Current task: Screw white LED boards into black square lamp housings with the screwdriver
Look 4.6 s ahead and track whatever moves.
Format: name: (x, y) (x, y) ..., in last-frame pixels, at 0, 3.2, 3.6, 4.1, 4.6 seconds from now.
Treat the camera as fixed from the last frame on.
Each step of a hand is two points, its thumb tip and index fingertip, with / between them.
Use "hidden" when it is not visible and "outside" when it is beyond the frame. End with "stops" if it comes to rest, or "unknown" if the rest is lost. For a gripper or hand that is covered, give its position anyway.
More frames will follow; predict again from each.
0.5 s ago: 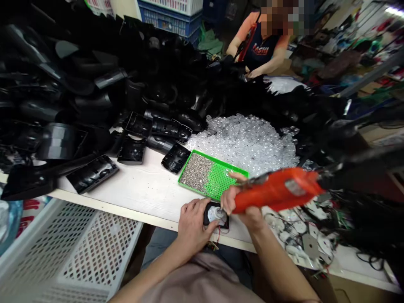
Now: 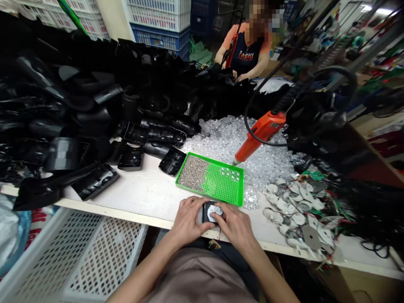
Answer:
right hand: (212, 213)/(213, 207) (240, 186)/(232, 186) (225, 173)/(221, 174) (228, 173)/(223, 177) (233, 209)/(229, 203)

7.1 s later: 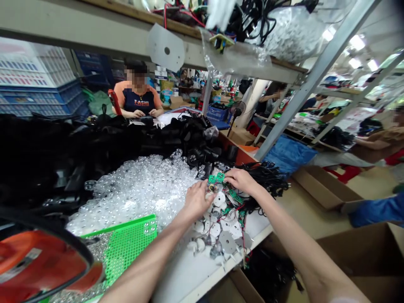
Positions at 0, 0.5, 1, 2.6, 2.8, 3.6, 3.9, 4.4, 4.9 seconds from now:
white LED board with wired driver circuit: hidden (236, 177) (236, 180) (227, 184) (220, 194) (150, 289) outside outside outside
left hand: (214, 196)/(211, 182) (215, 196)/(220, 184) (230, 199)/(225, 184) (223, 221)/(232, 212) (224, 224)/(229, 217) (151, 292)/outside outside/(125, 300) outside/(116, 302) outside/(119, 302)
right hand: (224, 178)/(223, 181) (245, 178)/(238, 177) (243, 170)/(236, 168) (249, 155)/(246, 150) unknown

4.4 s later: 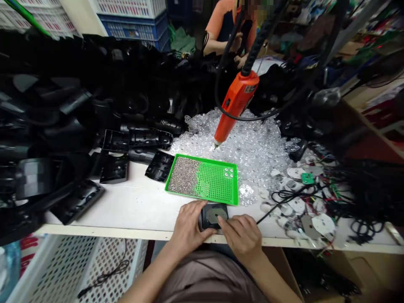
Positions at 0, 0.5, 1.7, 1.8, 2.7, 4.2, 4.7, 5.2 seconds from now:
orange electric screwdriver: (235, 103) (235, 103) (235, 103) (235, 103) (235, 103) (235, 103) (256, 135) (263, 157)
white LED board with wired driver circuit: (215, 215) (215, 215) (216, 215) (216, 215) (216, 216) (207, 219) stops
left hand: (213, 229)/(208, 203) (207, 220)/(209, 204) (210, 213)/(207, 204) (209, 213)/(207, 204) (209, 214)/(207, 203) (209, 229)/(203, 204) (213, 222)/(212, 211) (209, 221)/(209, 210)
right hand: (225, 223)/(220, 222) (223, 230)/(216, 221) (251, 240)/(253, 240) (245, 239)/(251, 239) (245, 237)/(248, 229) (214, 224)/(210, 210) (211, 160)/(218, 136) (236, 169)/(219, 156)

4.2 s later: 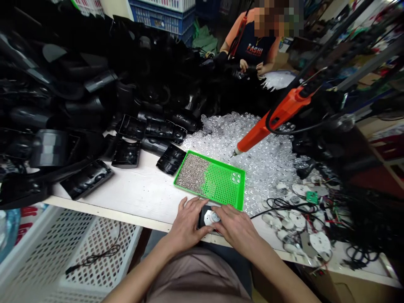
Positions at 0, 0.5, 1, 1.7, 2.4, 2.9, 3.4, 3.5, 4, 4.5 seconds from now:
orange electric screwdriver: (278, 116) (274, 146) (277, 168) (253, 172) (315, 192) (278, 207) (294, 199) (298, 197) (254, 172) (292, 196)
left hand: (211, 228)/(209, 203) (217, 222)/(216, 211) (213, 220)/(215, 210) (213, 219)/(214, 210) (213, 220)/(214, 210) (213, 220)/(214, 210) (213, 220)/(215, 211) (213, 220)/(215, 210) (212, 219)/(215, 210) (214, 221)/(208, 205)
right hand: (218, 224)/(216, 210) (232, 161)/(243, 140) (257, 175)/(237, 160) (235, 179)/(222, 163) (286, 205)/(254, 163) (256, 219)/(233, 187) unknown

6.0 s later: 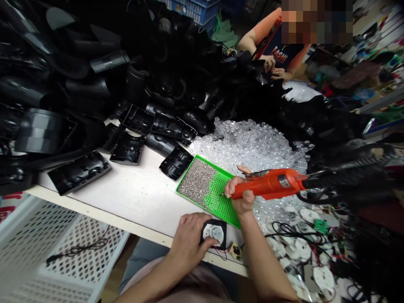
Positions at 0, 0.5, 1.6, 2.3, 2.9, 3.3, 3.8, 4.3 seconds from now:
orange electric screwdriver: (270, 185) (329, 235) hidden (268, 198) (317, 258) (302, 267) (310, 290) (392, 197)
left hand: (214, 237)/(212, 220) (217, 239)/(213, 219) (210, 237)/(214, 220) (216, 238)/(215, 222) (218, 238)/(217, 224) (217, 238)/(217, 225) (216, 237)/(218, 225) (213, 250)/(212, 217)
right hand: (247, 192)/(239, 170) (322, 253)/(265, 188) unknown

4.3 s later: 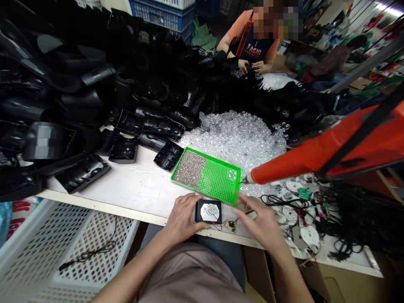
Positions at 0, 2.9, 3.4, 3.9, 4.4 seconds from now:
left hand: (208, 225)/(204, 197) (100, 214)/(91, 219) (94, 205)/(85, 208) (134, 246)/(135, 237) (223, 215)/(223, 209)
right hand: (224, 213)/(224, 200) (199, 231)/(194, 224) unknown

